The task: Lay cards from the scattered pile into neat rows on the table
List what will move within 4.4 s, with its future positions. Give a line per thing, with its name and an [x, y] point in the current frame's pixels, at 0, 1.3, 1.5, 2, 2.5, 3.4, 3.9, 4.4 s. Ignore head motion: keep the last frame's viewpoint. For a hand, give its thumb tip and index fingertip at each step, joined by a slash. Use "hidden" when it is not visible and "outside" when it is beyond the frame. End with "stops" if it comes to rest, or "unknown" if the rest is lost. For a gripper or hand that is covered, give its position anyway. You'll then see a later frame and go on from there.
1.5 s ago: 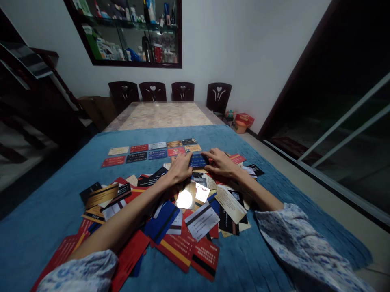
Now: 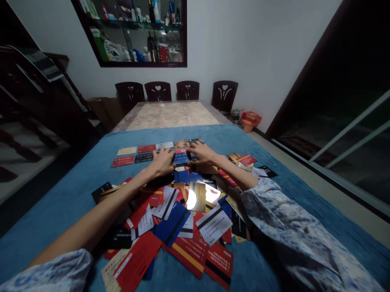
blue card: [180, 158] [165, 153] stops
left hand: [173, 165]/[177, 157] [158, 160]/[162, 154] [158, 160]/[162, 155] [157, 160]/[162, 155] [158, 160]/[161, 156] [174, 160]/[180, 156] [196, 168]/[199, 166] [201, 172]/[203, 172]
right hand: [188, 164]/[187, 154] [173, 159]/[172, 153] [174, 159]/[172, 153] [174, 159]/[169, 153] [174, 158]/[169, 152] [203, 160]/[198, 155] [213, 164]/[210, 160] [214, 173]/[211, 167]

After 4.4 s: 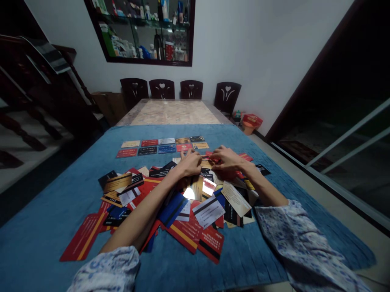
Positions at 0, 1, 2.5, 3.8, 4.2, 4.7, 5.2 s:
gold card: [206, 164] [208, 162] [204, 154] stops
left hand: [199, 166]/[201, 167] [204, 163]/[205, 164] [198, 157]/[203, 152] [194, 161]/[200, 151] [195, 160]/[200, 152] [197, 161]/[201, 156] [197, 158]/[199, 152]
right hand: [212, 168]/[209, 162] [210, 164]/[207, 160] [213, 156]/[210, 156] [213, 158]/[209, 152] [211, 162]/[207, 151] [211, 160]/[208, 153] [211, 158]/[210, 154]

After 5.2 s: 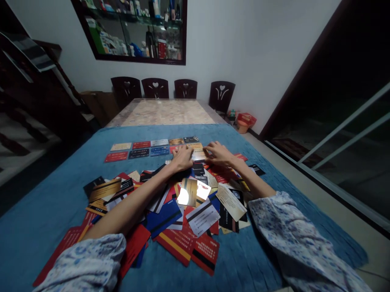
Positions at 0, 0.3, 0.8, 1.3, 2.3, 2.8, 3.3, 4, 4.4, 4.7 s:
gold card: [199, 155] [198, 148] [196, 143] [196, 142] [196, 143] [199, 144] stops
left hand: [191, 161]/[193, 154] [190, 156]/[192, 150] [188, 149]/[190, 147] [188, 149]/[190, 148] [188, 150]/[189, 150] [189, 151]/[192, 148] [199, 152]/[202, 150] [224, 160]/[226, 160] [235, 161]/[234, 163] [235, 162]/[232, 164]
right hand: [206, 160]/[204, 155] [203, 156]/[202, 150] [201, 149]/[198, 143] [201, 150]/[198, 145] [202, 148]/[198, 147] [205, 148]/[201, 142] [218, 149]/[213, 147] [243, 159]/[236, 154] stops

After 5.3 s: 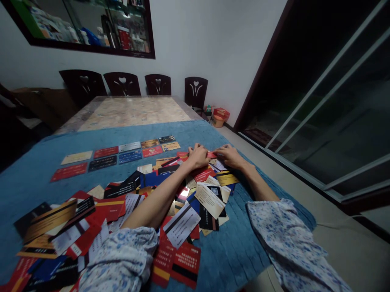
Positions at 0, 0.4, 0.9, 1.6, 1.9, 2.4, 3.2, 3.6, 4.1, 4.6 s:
red card: [211, 155] [212, 153] [211, 151] [211, 149] [212, 148] [212, 150] [210, 150] [209, 151] [209, 151] [202, 154]
left hand: [209, 159]/[208, 159] [206, 152]/[208, 156] [200, 153]/[207, 153] [202, 151]/[208, 151] [202, 149]/[208, 144] [204, 149]/[211, 146] [200, 152]/[206, 147] [200, 154]/[205, 148] [203, 157]/[204, 149] [201, 161]/[196, 151]
right hand: [220, 157]/[211, 154] [220, 152]/[213, 151] [219, 152]/[214, 150] [217, 149]/[216, 148] [216, 146]/[213, 144] [214, 147]/[211, 146] [216, 154]/[211, 146] [215, 155]/[211, 146] [214, 156]/[211, 145] [205, 159]/[203, 149]

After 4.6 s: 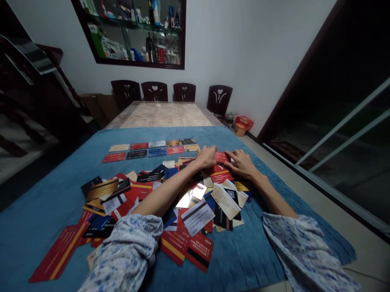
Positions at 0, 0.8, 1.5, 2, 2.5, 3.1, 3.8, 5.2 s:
red card: [221, 157] [204, 159] [182, 158] [165, 160] [149, 161] [126, 160] [113, 160] [110, 161]
left hand: [220, 163]/[216, 153] [197, 165]/[199, 159] [178, 166]/[178, 159] [158, 167]/[162, 159] [142, 168]/[146, 159] [120, 168]/[125, 159] [106, 167]/[113, 159] [102, 168]/[109, 162]
right hand: [224, 162]/[223, 153] [209, 166]/[209, 157] [190, 165]/[188, 156] [173, 165]/[172, 157] [158, 167]/[158, 158] [136, 165]/[138, 158] [122, 165]/[125, 160] [119, 166]/[120, 159]

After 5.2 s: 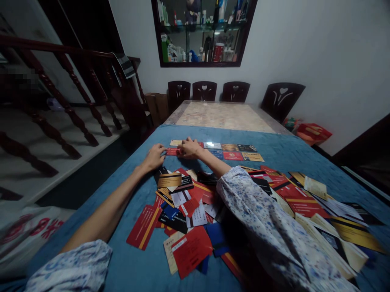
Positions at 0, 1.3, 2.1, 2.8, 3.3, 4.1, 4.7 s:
gold card with black stripe: [169, 180] [173, 177] [174, 174] [175, 166] [176, 163] [175, 166] [176, 162]
left hand: [164, 156]/[168, 152] [170, 177]/[172, 176] [168, 170]/[170, 174] [166, 164]/[170, 166] [167, 168]/[172, 169] [168, 165]/[170, 165] [167, 164]/[171, 158]
right hand: [178, 157]/[178, 151] [178, 183]/[176, 174] [180, 175]/[180, 171] [184, 164]/[184, 165] [181, 160]/[181, 158] [183, 162]/[180, 161] [186, 161]/[184, 158]

